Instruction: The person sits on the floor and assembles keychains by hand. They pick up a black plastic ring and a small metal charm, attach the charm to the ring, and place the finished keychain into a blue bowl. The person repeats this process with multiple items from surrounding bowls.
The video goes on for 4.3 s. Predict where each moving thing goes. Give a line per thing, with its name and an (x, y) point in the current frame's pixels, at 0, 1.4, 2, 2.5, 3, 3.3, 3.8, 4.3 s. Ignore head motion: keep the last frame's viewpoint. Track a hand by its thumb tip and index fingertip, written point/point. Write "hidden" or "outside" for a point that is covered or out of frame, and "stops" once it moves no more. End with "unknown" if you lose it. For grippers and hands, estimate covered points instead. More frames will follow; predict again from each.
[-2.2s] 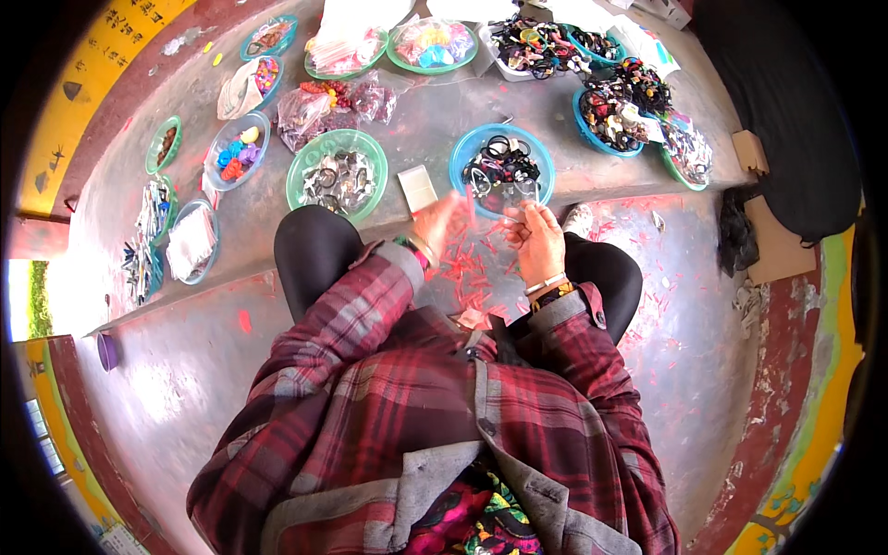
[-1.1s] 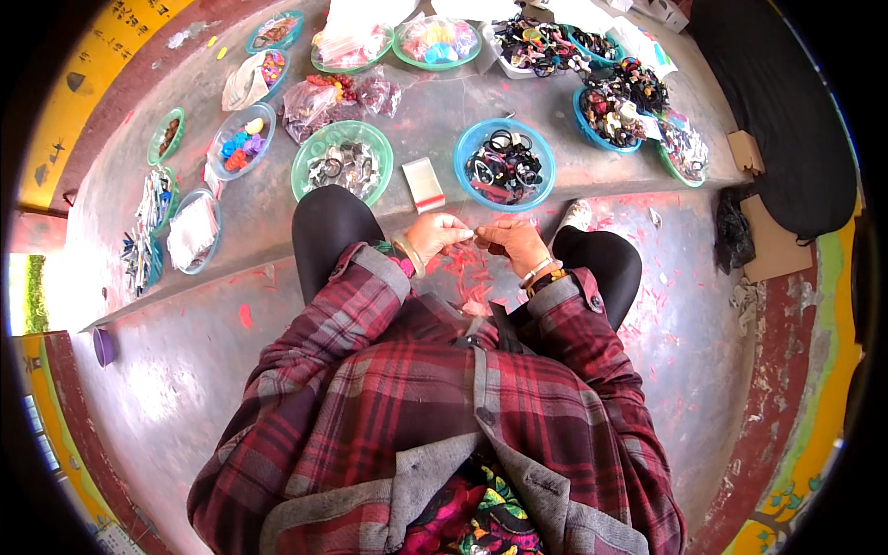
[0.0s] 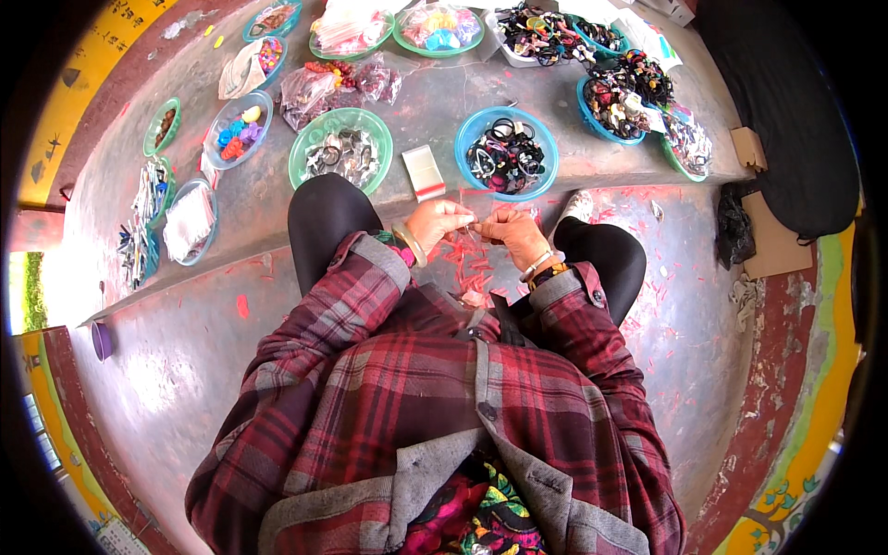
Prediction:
small clear plastic bag: (477, 211) (462, 190) (490, 182) (483, 199) (480, 203) (471, 200) (470, 213) (469, 210)
left hand: (468, 217)/(472, 219) (456, 202)/(463, 203) (457, 198)/(464, 206) (460, 200)/(465, 202) (468, 210)/(472, 211) (467, 212)/(469, 213) stops
right hand: (481, 226)/(483, 231) (477, 228)/(474, 214) (504, 201)/(503, 202) (475, 226)/(470, 230) (477, 229)/(477, 233) (475, 228)/(477, 231) (478, 231)/(483, 235) (472, 225)/(477, 226)

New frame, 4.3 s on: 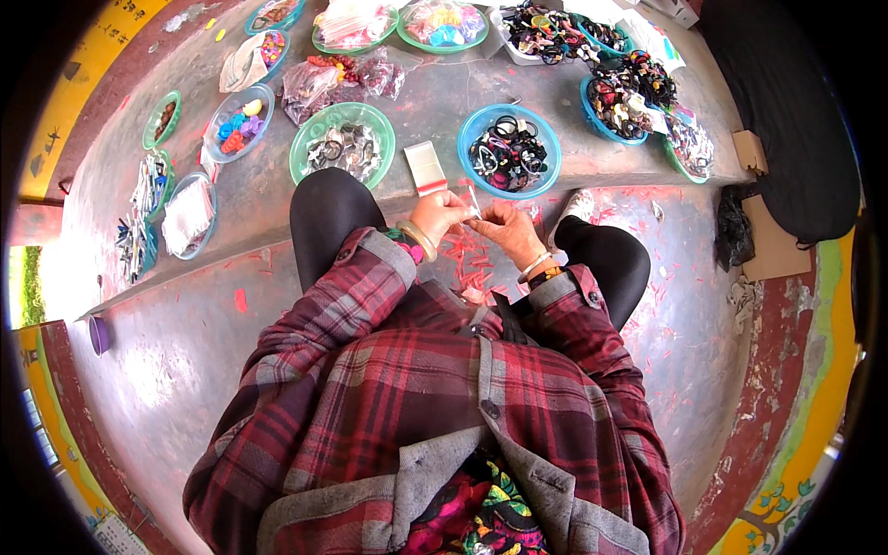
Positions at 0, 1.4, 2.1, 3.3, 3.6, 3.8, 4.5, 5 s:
small clear plastic bag: (472, 207) (473, 220) (475, 217) (480, 221) (465, 219) (460, 221) (462, 215) (466, 213)
left hand: (470, 209)/(465, 209) (473, 212)/(473, 213) (476, 221)/(482, 216) (479, 222)/(486, 219) (465, 211)/(471, 210) (460, 210)/(466, 214) stops
right hand: (474, 222)/(479, 223) (481, 232)/(487, 231) (486, 220)/(483, 213) (491, 232)/(485, 220) (482, 237)/(469, 199) (479, 240)/(460, 199) (534, 174)/(531, 175) (528, 177)/(527, 178)

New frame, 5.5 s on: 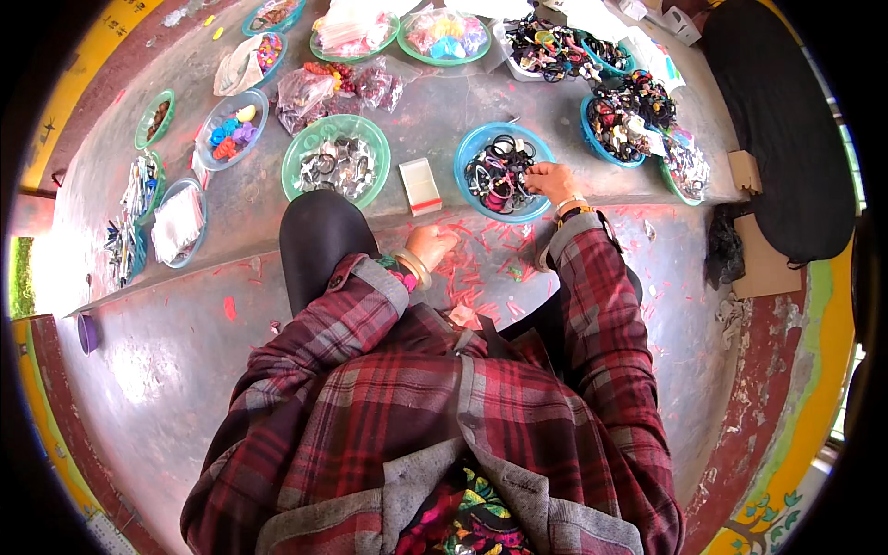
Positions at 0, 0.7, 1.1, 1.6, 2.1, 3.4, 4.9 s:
black hair tie ring: (527, 176) (501, 208) (463, 222) (471, 226) (475, 239) (465, 243) (463, 251)
left hand: (453, 236)/(456, 238) (455, 234)/(460, 234) (460, 238)/(462, 240) (462, 236)/(466, 238) (462, 232)/(478, 230) (461, 226)/(474, 226) (459, 218)/(475, 219)
right hand: (525, 177)/(526, 177) (506, 216)/(510, 205) (473, 234)/(471, 213) (477, 233)/(474, 212) (476, 233)/(478, 203) (488, 242)/(479, 233) (485, 237)/(471, 219)

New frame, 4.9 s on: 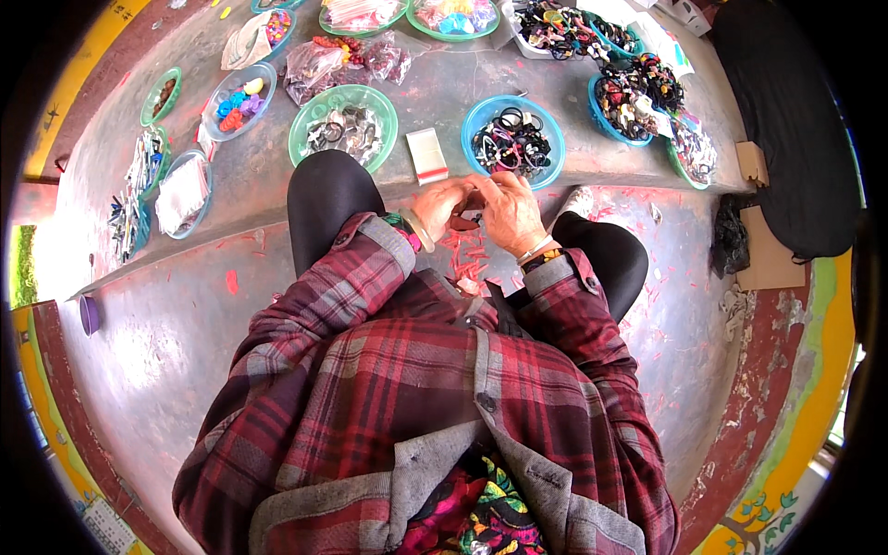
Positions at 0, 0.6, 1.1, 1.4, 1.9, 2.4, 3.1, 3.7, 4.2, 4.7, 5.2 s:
small clear plastic bag: (469, 211) (468, 202) (468, 204) (468, 199) (465, 208) (470, 208) (471, 210) (470, 210) (470, 204) (469, 211) (454, 198)
black hair tie ring: (469, 214) (466, 211) (467, 212) (464, 212) (461, 215) hidden hidden hidden hidden hidden (453, 204)
left hand: (466, 182)/(482, 184) (458, 174)/(476, 175) (464, 185)/(472, 180) (461, 182)/(469, 177) (467, 190)/(477, 186) (470, 209)/(478, 204) (466, 213)/(473, 209) (467, 216)/(472, 213) (466, 205)/(473, 201) (473, 213)/(476, 209) (455, 183)/(465, 184)
right hand: (491, 199)/(477, 181) (489, 193)/(486, 191) (494, 189)/(489, 191) (493, 190)/(486, 193) (487, 190)/(487, 185) (480, 208)/(484, 207) (478, 208)/(483, 209) (478, 213)/(482, 212) (485, 199)/(485, 201) (482, 205)/(485, 206) (508, 189)/(507, 189)

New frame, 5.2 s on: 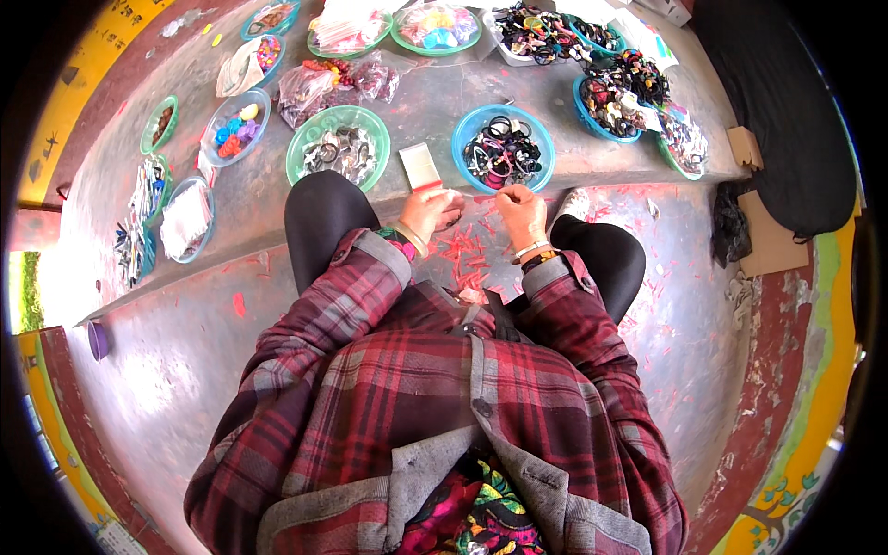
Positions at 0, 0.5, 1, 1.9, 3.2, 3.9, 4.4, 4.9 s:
small clear plastic bag: (448, 210) (434, 201) (438, 205) (440, 205) (460, 217) stops
black hair tie ring: (448, 215) (431, 208) (434, 212) (436, 213) (459, 224) (467, 227) (466, 230) (460, 224)
left hand: (449, 194)/(459, 194) (423, 181)/(434, 182) (429, 184)/(440, 185) (433, 184)/(442, 184) (449, 191)/(460, 192) (455, 197)/(463, 198) stops
right hand: (501, 196)/(500, 196) (503, 219)/(501, 218) (488, 236)/(494, 218) (487, 257)/(493, 254) (481, 203)/(479, 204) stops

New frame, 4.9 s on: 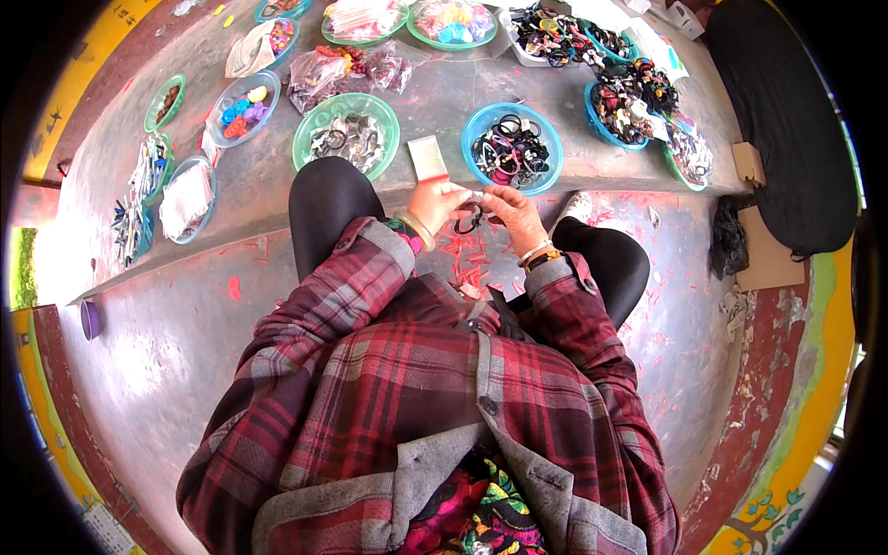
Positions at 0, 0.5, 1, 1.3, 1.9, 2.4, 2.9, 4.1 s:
small clear plastic bag: (468, 212) (473, 216) (475, 211) (474, 219) (413, 128) (325, 135) hidden hidden
black hair tie ring: (466, 218) (473, 221) (473, 217) (473, 225) (411, 136) hidden hidden hidden
left hand: (465, 192)/(471, 194) (467, 190)/(475, 196) (462, 181)/(470, 188) (472, 201)/(475, 204) (396, 113)/(403, 115) (304, 127)/(303, 124) (414, 103)/(408, 102) (424, 169)/(421, 171)
right hand: (491, 196)/(487, 193) (487, 199)/(485, 203) (494, 196)/(490, 201) (488, 201)/(484, 205) (504, 185)/(493, 192) (496, 194)/(487, 204) (481, 209)/(476, 218) (474, 215)/(470, 223)

